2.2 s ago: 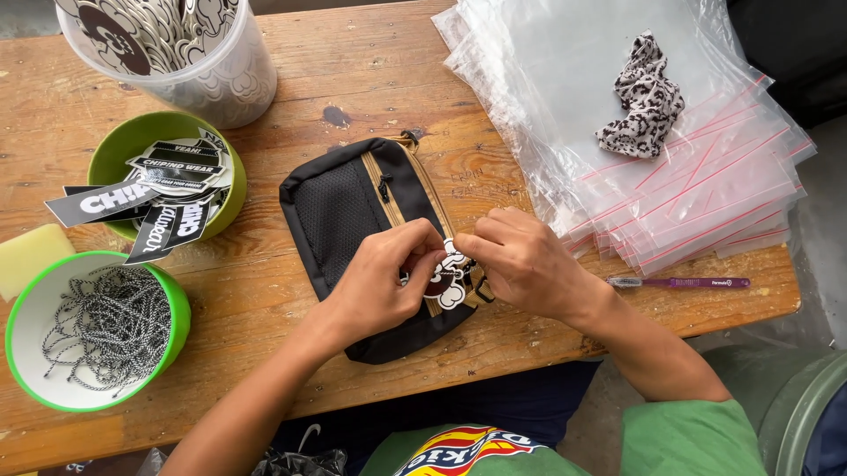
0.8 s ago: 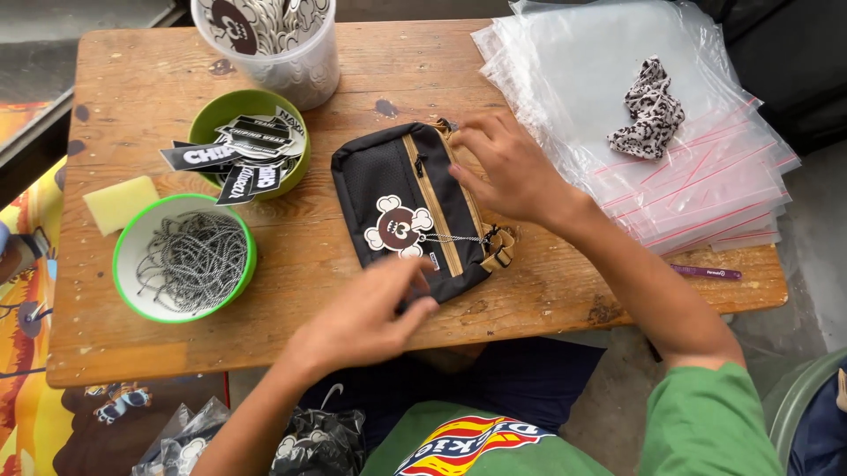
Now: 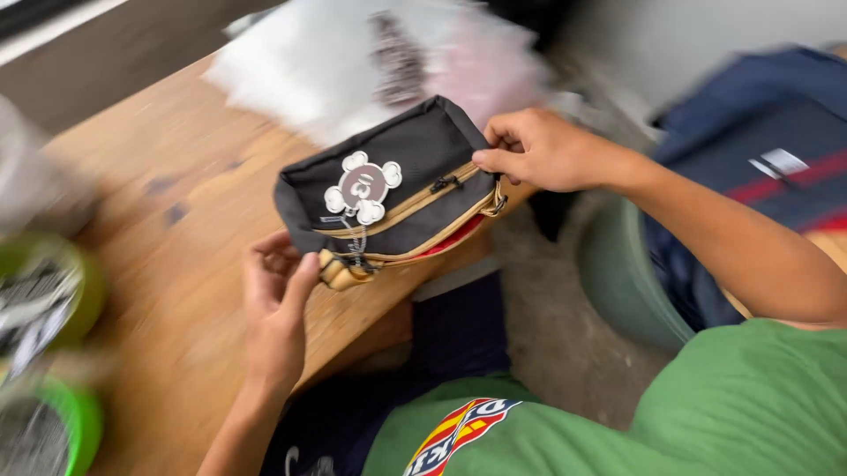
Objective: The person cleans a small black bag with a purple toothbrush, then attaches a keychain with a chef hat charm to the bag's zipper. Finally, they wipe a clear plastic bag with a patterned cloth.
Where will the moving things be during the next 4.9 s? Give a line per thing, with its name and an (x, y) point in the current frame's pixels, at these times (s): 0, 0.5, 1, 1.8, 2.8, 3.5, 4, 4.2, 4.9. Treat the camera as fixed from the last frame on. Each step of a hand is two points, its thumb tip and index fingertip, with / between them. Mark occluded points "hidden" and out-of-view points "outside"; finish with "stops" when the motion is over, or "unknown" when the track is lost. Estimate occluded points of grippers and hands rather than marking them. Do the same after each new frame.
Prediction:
small black bag with tan zipper: (386, 185) outside outside outside hidden hidden hidden hidden hidden
brown and white charm tag on chain: (363, 186) outside outside hidden hidden hidden hidden hidden hidden
leopard-patterned cloth: (397, 62) (397, 62) (397, 62) (390, 51) (377, 53) (392, 72) hidden hidden hidden
stack of clear zip bags: (384, 73) (384, 73) (384, 73) (384, 73) (384, 53) (383, 54) (394, 47) (395, 48) (393, 38)
left hand: (314, 256)/(294, 232) outside/(831, 96) (704, 171)/(702, 166) (402, 110)/(394, 97) (357, 145)/(365, 131) (356, 106)/(358, 107) (391, 118)/(392, 103) (395, 125)/(398, 100) (398, 103)/(398, 100)
right hand: (483, 160)/(491, 165) outside unknown

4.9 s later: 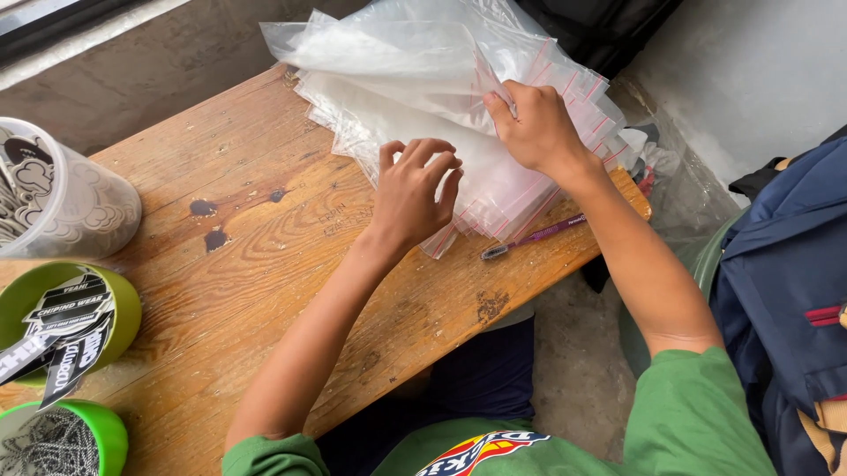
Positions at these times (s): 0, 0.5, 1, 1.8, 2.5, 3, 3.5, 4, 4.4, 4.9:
leopard-patterned cloth: hidden hidden (438, 153) (245, 375) (216, 330) (161, 236) (212, 237) (255, 318) (266, 157) (300, 220)
single clear zip bag: (430, 198) (347, 231) (224, 315) stops
stack of clear zip bags: (457, 99) (450, 99) (411, 144) stops
left hand: (455, 174)/(455, 171) (330, 279)/(343, 278) (225, 371)/(230, 366) (232, 351)/(192, 282) (299, 396)/(190, 331) (276, 392)/(191, 334) (284, 389)/(226, 325) (286, 387)/(221, 322) (279, 388)/(230, 326) (284, 387)/(236, 325)
right hand: (489, 97)/(522, 120) (480, 123)/(498, 133) (435, 134)/(444, 120) (288, 377)/(264, 383) (246, 334)/(237, 324) (185, 227)/(182, 211) (245, 236)/(232, 228) (285, 321)/(265, 307) (284, 166)/(292, 159) (322, 234)/(314, 221)

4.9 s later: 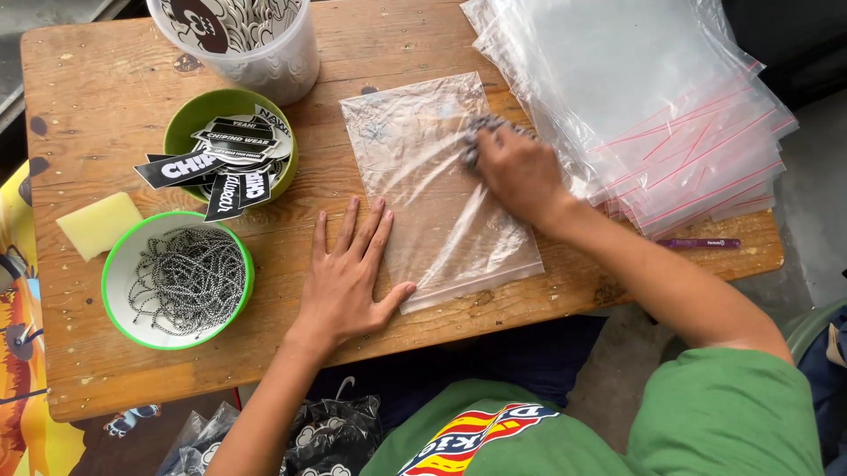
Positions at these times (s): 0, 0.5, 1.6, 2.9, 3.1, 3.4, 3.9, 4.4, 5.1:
leopard-patterned cloth: (483, 139) (506, 217) (429, 306) (354, 128) (366, 74) (471, 133) (598, 145) (571, 164) (405, 250)
single clear zip bag: (441, 192) (441, 192) (441, 192) (441, 192) (441, 192) (448, 216) (488, 170) (470, 207) (459, 200)
left hand: (415, 289)/(393, 214) (415, 290)/(393, 215) (395, 265)/(394, 217) (415, 306)/(384, 214) (408, 296)/(404, 229) (405, 278)/(411, 253) (387, 169)/(402, 187) (418, 194)/(403, 154) (387, 223)/(402, 189)
right hand: (484, 162)/(481, 146) (495, 248)/(499, 231) (435, 306)/(427, 292) (353, 126)/(348, 114) (371, 67)/(376, 69) (467, 111)/(463, 100) (632, 112)/(609, 115) (605, 133)/(591, 118) (415, 276)/(395, 258)

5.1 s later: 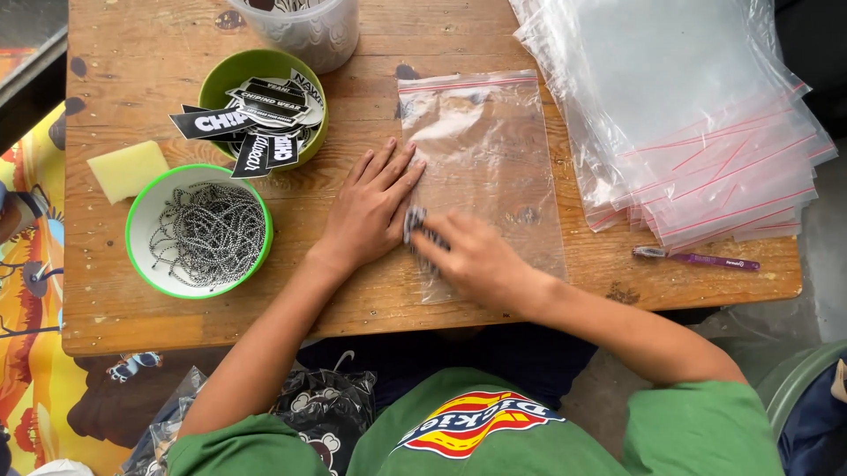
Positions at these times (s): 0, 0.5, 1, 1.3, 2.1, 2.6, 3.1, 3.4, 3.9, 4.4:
leopard-patterned cloth: (421, 227) (441, 239) (396, 96) (413, 161) (437, 184) (514, 93) (534, 138) (447, 253) (502, 266) (466, 265)
left hand: (406, 199)/(426, 166) (418, 263)/(418, 164) (440, 276)/(406, 166) (442, 273)/(397, 163) (438, 274)/(414, 171) (439, 270)/(412, 170) (438, 275)/(413, 173) (439, 275)/(415, 173) (443, 275)/(426, 183) (441, 273)/(433, 191)
right hand: (428, 254)/(411, 234) (455, 251)/(432, 232) (399, 103)/(389, 88) (421, 177)/(407, 159) (447, 181)/(434, 163) (518, 122)/(517, 99) (536, 147)/(532, 138) (455, 261)/(445, 245) (511, 275)/(501, 258) (476, 277)/(464, 262)

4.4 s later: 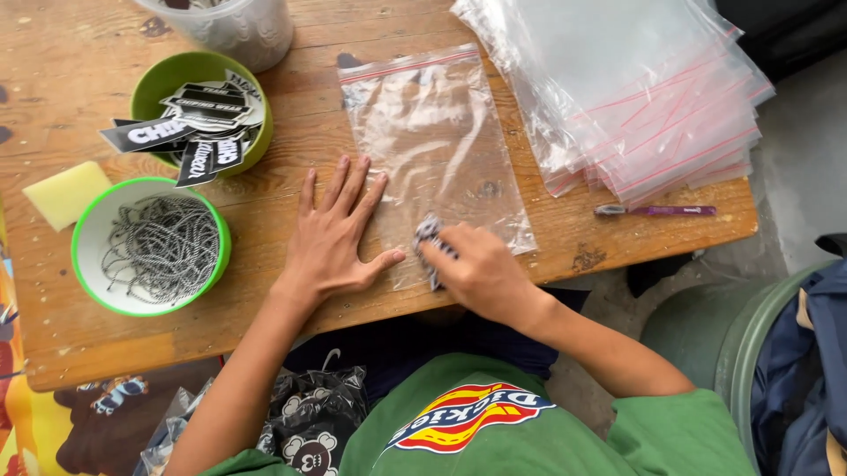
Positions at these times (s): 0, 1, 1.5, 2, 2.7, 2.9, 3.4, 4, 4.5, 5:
leopard-patterned cloth: (433, 247) (386, 257) (378, 173) (590, 34) (629, 59) stops
single clear zip bag: (437, 165) (437, 165) (437, 165) (437, 165) (447, 104) (410, 132) (406, 140) (402, 136) (408, 136) (414, 144)
left hand: (406, 258)/(387, 178) (366, 231)/(362, 163) (403, 267)/(357, 162) (397, 251)/(409, 199) (315, 73)/(332, 84) (355, 117)/(315, 86) (424, 253)/(416, 248) (420, 235)/(411, 236) (422, 229)/(411, 232) (414, 203)/(404, 210)
right hand: (442, 258)/(428, 245) (387, 255)/(375, 248) (360, 159)/(363, 150) (596, 7)/outside (512, 189)/(505, 183) (488, 163)/(483, 160) (474, 190)/(487, 166) (439, 236)/(451, 229) (436, 229)/(433, 230) (435, 257)/(447, 252)

